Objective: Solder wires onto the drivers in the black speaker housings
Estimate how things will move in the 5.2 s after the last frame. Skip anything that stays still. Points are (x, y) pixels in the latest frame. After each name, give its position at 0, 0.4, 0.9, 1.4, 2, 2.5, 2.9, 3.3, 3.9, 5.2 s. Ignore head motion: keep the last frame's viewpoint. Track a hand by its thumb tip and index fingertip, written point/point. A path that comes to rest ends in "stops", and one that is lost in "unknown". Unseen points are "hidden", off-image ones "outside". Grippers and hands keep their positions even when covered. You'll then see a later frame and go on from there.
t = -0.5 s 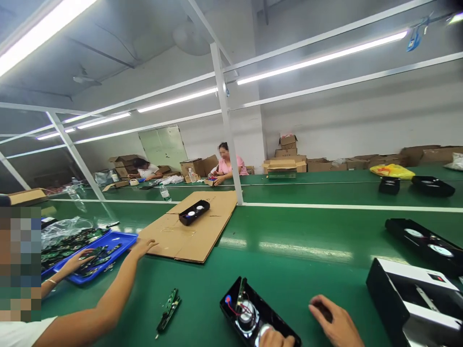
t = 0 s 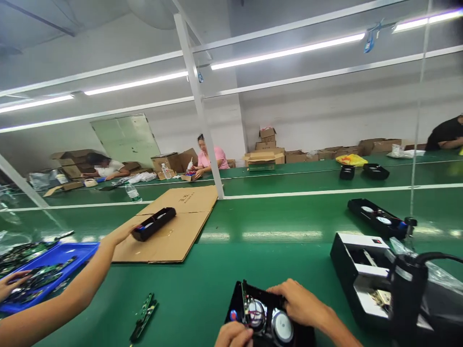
black speaker housing with two drivers: (268, 318) (299, 315) (296, 312) (299, 313) (303, 314) (304, 312) (298, 297) (297, 296) (298, 297) (301, 313)
right hand: (290, 309)/(266, 303) (289, 298)/(281, 290) (288, 288)/(291, 288) (303, 296)/(304, 295) (311, 329)/(301, 341) outside/(293, 329) (297, 315)/(286, 296) (294, 316)/(287, 296) (293, 316)/(289, 301) (355, 291)/(353, 278)

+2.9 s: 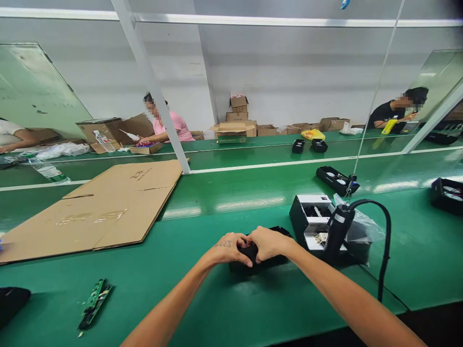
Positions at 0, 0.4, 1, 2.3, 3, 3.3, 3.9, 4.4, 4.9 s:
black speaker housing with two drivers: (260, 251) (260, 250) (260, 251) (262, 261) (263, 268) stops
black hanging electric screwdriver: (338, 232) (338, 232) (338, 232) (338, 232) (391, 237) (369, 222) (333, 267) (291, 256) (291, 255)
left hand: (252, 268)/(241, 259) (251, 264)/(238, 256) (252, 265)/(242, 257) (252, 283)/(252, 280) (251, 286)/(253, 287) (252, 287)/(255, 289) (265, 294)/(265, 288) (267, 292)/(272, 282) (266, 290)/(272, 279)
right hand: (259, 264)/(250, 252) (256, 266)/(251, 252) (255, 266)/(253, 256) (304, 238)/(304, 229) (350, 225)/(359, 226) (335, 216)/(343, 219) (295, 274)/(297, 263) (264, 265)/(269, 258) (263, 264)/(268, 258)

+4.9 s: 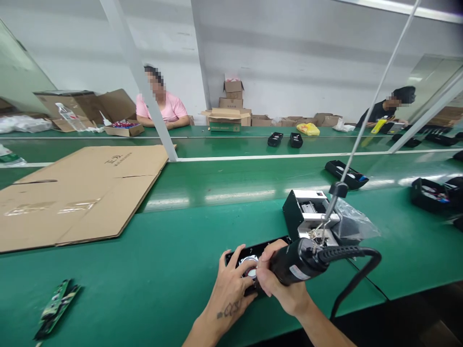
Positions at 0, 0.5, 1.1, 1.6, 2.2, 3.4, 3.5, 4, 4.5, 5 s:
black speaker housing with two drivers: (258, 266) (257, 267) (257, 267) (257, 266) (257, 267) (264, 258) (261, 263) (258, 266) stops
black hanging electric screwdriver: (294, 262) (289, 262) (290, 262) (285, 260) (283, 258) (340, 248) (338, 249) (356, 252) (355, 218) (360, 268)
left hand: (257, 287)/(264, 276) (258, 288)/(264, 275) (257, 290)/(263, 273) (256, 286)/(263, 272) (258, 290)/(260, 282) (249, 280)/(244, 273) (247, 285)/(245, 280) (267, 286)/(263, 278) (267, 283)/(263, 284) (268, 286)/(262, 287)
right hand: (259, 269)/(265, 262) (256, 271)/(262, 262) (257, 269)/(263, 261) (252, 269)/(257, 261) (251, 266)/(257, 259) (319, 243)/(325, 235) (316, 245)/(321, 241) (330, 241)/(337, 239) (326, 217)/(333, 216) (320, 260)/(325, 252)

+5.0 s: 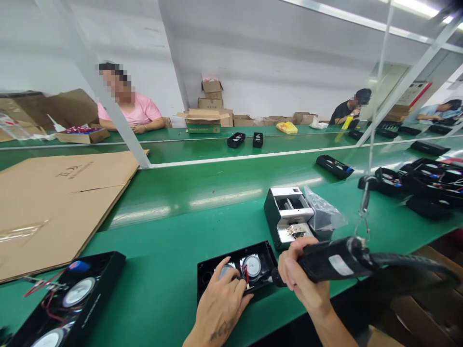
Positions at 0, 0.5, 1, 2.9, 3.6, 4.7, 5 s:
black speaker housing with two drivers: (237, 275) (236, 273) (233, 270) (214, 180) (220, 188) stops
black speaker housing with two drivers: (71, 302) (71, 302) (71, 302) hidden (58, 320) (169, 293) (220, 294)
black hanging electric screwdriver: (326, 262) (303, 257) hidden (295, 227) stops
left hand: (250, 290)/(244, 293) (249, 291)/(244, 292) (254, 288)/(246, 290) (217, 197)/(215, 196) (85, 330)/(65, 331) (193, 319)/(211, 319) unknown
right hand: (290, 259)/(296, 250) (269, 259)/(275, 251) unknown

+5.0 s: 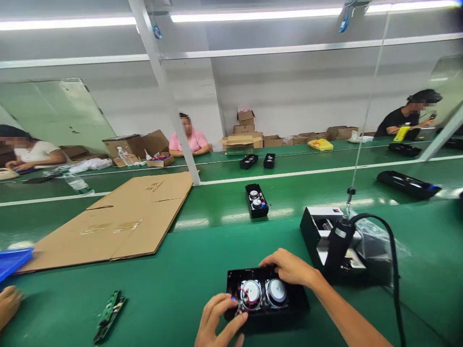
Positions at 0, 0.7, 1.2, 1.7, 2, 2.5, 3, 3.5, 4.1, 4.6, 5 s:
black speaker housing with two drivers: (266, 294) (281, 283) (278, 286) (280, 287) (280, 285) (276, 276) (275, 275) (274, 272) (279, 277) (281, 285) (284, 286)
black hanging electric screwdriver: (338, 249) (338, 249) (338, 249) (338, 249) (338, 249) (338, 249) (338, 249) (338, 249) (338, 249) (352, 255) (403, 243)
right hand: (281, 273)/(256, 268) (279, 296)/(273, 297) (287, 298)/(275, 297) (289, 313)/(277, 320) (283, 319)/(271, 311) (268, 301)/(267, 281) (268, 297)/(267, 281) (267, 291)/(268, 282) (295, 271)/(290, 260) (332, 251)/(335, 248) (365, 232)/(378, 230)

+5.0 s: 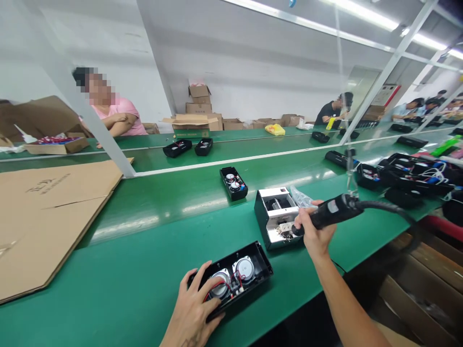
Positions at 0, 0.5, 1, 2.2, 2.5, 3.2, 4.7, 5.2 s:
black hanging electric screwdriver: (327, 214) (314, 233) (289, 251) (319, 209) (296, 214) (258, 263) (252, 262) (248, 282)
left hand: (226, 308)/(218, 309) (227, 309)/(220, 306) (227, 310)/(220, 306) (228, 305)/(224, 303) (228, 304)/(224, 302) (233, 308)/(235, 294) (233, 307)/(234, 296) (229, 300)/(234, 290)
right hand: (302, 209)/(311, 206) (282, 239)/(288, 225) (257, 258)/(262, 243) (296, 204)/(304, 201) (278, 220)/(282, 212) (223, 278)/(230, 257) (218, 279)/(223, 264) (214, 298)/(218, 292)

